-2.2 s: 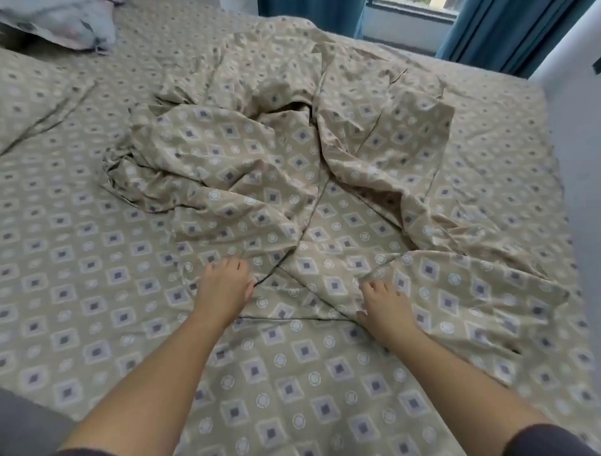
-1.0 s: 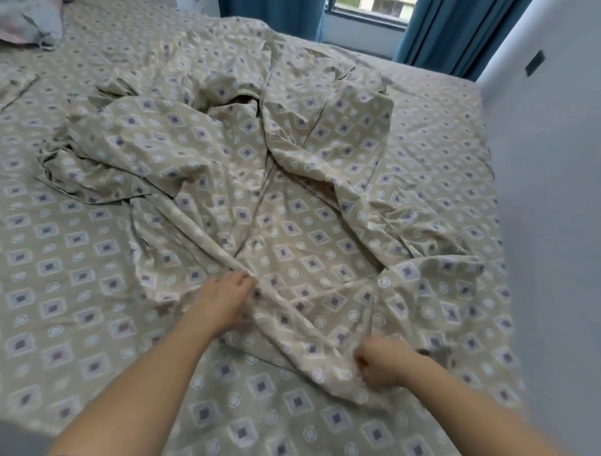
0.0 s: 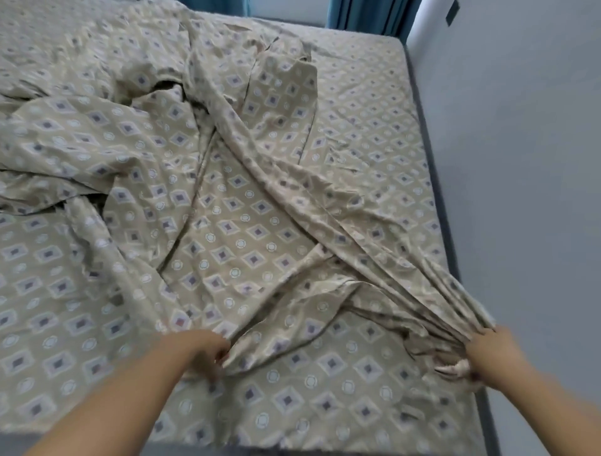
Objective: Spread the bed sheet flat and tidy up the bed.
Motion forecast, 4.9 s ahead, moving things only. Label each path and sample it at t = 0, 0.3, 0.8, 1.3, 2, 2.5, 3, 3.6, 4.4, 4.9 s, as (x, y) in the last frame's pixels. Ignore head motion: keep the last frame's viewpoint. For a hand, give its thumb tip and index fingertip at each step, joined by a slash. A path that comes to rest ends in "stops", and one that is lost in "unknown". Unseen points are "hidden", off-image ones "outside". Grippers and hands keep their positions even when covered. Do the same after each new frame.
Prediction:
beige diamond-patterned bed sheet: (202, 183) (224, 201) (259, 228) (274, 251) (287, 271) (306, 276) (294, 270) (234, 220) (184, 200) (173, 195)
left hand: (207, 381)/(212, 363) (205, 411)/(222, 382) (340, 415)/(329, 397) (354, 437)/(350, 436) outside (404, 412)/(401, 398) (383, 413)/(371, 353) (181, 318)/(155, 320) (77, 278)/(82, 280) (27, 278)/(37, 282)
right hand: (468, 359)/(470, 359) (523, 355)/(515, 349) (427, 372)/(426, 360) (478, 427)/(482, 438) (484, 416)/(490, 393) (560, 371)/(562, 379) (445, 400)/(450, 346) (272, 377)/(264, 362) (149, 371)/(136, 347) (122, 369)/(125, 361)

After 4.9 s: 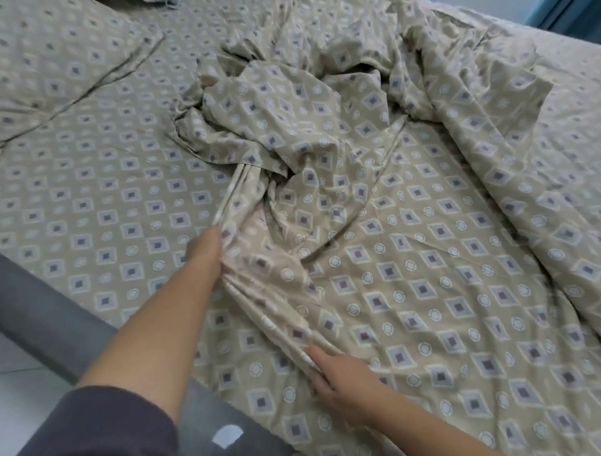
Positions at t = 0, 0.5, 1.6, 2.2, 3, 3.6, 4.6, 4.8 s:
beige diamond-patterned bed sheet: (390, 197) (356, 210) (233, 202) (156, 234) (142, 205) (107, 206) (43, 179) (17, 188)
left hand: (224, 234)/(227, 240) (135, 327)/(131, 324) (52, 299)/(54, 301) (3, 282)/(9, 295) (53, 226)/(35, 235) outside outside outside
right hand: (304, 369)/(301, 358) (258, 443)/(251, 428) (140, 252)/(139, 244) (29, 166)/(26, 170) (46, 176)/(57, 177) (14, 185)/outside outside outside

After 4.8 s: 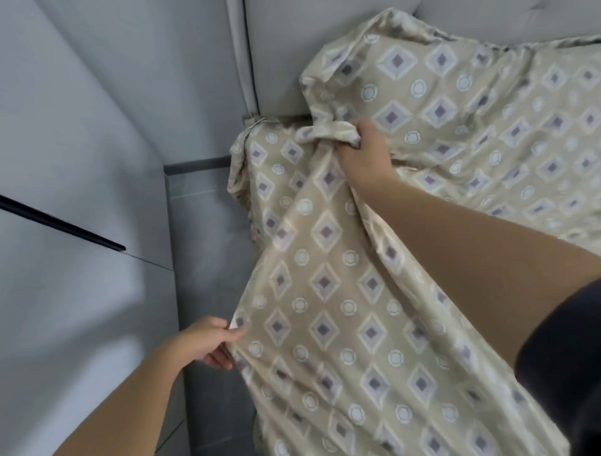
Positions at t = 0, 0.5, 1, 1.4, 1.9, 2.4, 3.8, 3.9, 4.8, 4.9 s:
beige diamond-patterned bed sheet: (376, 338) (374, 316) (369, 313) (411, 306) (410, 277) (475, 341) outside outside outside outside
left hand: (250, 330)/(236, 341) (264, 276)/(261, 280) (250, 247)/(235, 236) (340, 170)/(349, 144) (330, 114)/(333, 115) (396, 199)/(404, 138) unknown
right hand: (341, 141)/(341, 132) (337, 149)/(348, 153) (308, 180)/(317, 161) (444, 223)/(455, 203) (543, 154)/(528, 154) (554, 267)/(569, 205) unknown

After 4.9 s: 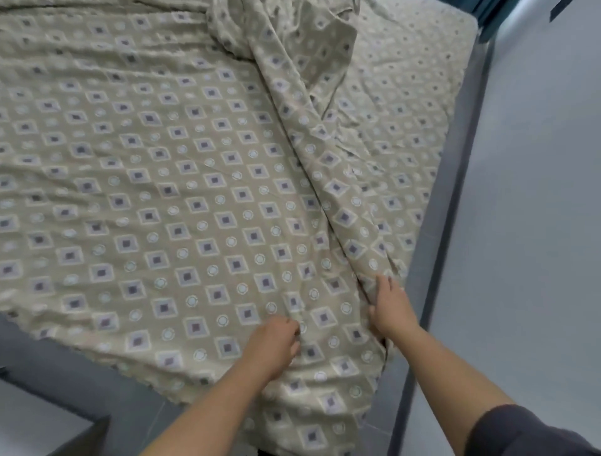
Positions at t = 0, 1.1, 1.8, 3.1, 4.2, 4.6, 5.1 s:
beige diamond-patterned bed sheet: (207, 160) (273, 151) (307, 120) (306, 99) (323, 91) (335, 67) (342, 61)
left hand: (299, 336)/(298, 328) (385, 261)/(385, 256) (402, 180)/(391, 171) (386, 130)/(391, 125) (407, 101)/(409, 101) (404, 77)/(404, 74) (408, 53)/(407, 59)
right hand: (376, 307)/(379, 278) (416, 240)/(422, 225) (462, 187)/(465, 189) (451, 123)/(448, 118) (469, 124)/(466, 120) (461, 102)/(470, 103) (506, 90)/(504, 95)

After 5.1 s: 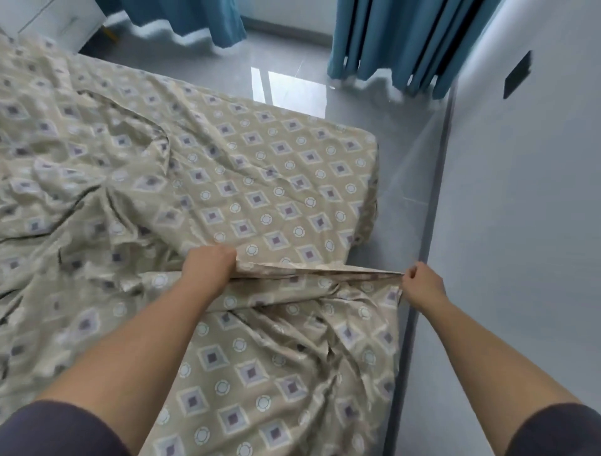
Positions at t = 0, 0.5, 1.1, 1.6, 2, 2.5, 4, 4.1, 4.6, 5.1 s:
beige diamond-patterned bed sheet: (113, 291) (140, 246) (147, 232) (189, 227) (181, 216) (191, 201) (66, 180) (65, 184) (112, 242) (103, 257)
left hand: (219, 261)/(227, 261) (241, 249)/(246, 245) (252, 228)/(256, 229) (342, 198)/(356, 186) (279, 235)/(262, 200) (336, 178)/(340, 165) (257, 203)/(199, 199) (255, 208)/(199, 203) (253, 196)/(201, 198) (269, 214)/(254, 216)
right hand: (409, 274)/(408, 279) (331, 262)/(337, 260) (332, 251)/(339, 243) (413, 228)/(411, 231) (353, 215)/(357, 202) (408, 207)/(410, 207) (310, 157)/(266, 158) (307, 157)/(263, 155) (301, 169)/(266, 157) (300, 168)/(272, 176)

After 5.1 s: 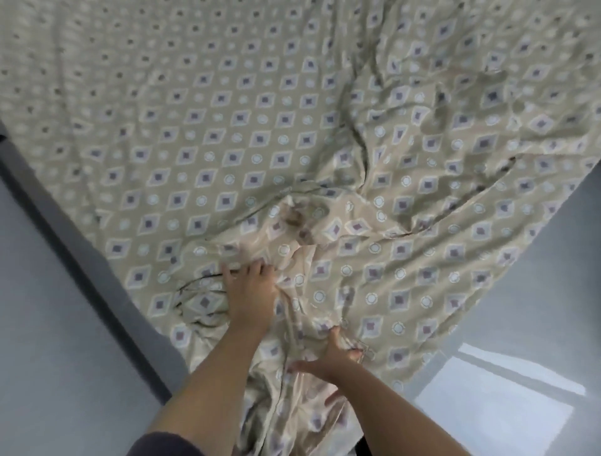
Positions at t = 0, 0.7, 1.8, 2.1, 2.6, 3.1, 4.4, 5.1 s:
beige diamond-patterned bed sheet: (272, 141) (265, 182) (256, 210) (259, 210) (279, 204) (320, 181) (331, 134) (397, 127)
left hand: (263, 298)/(266, 282) (221, 383)/(235, 376) outside outside outside (355, 449)/(353, 446) (382, 289)/(389, 291) (546, 242)/(542, 245)
right hand: (289, 361)/(317, 323) (305, 316)/(312, 324) outside/(354, 439) outside/(356, 435) outside (436, 291)/(438, 268) (443, 208)/(444, 204) (572, 154)/(560, 159)

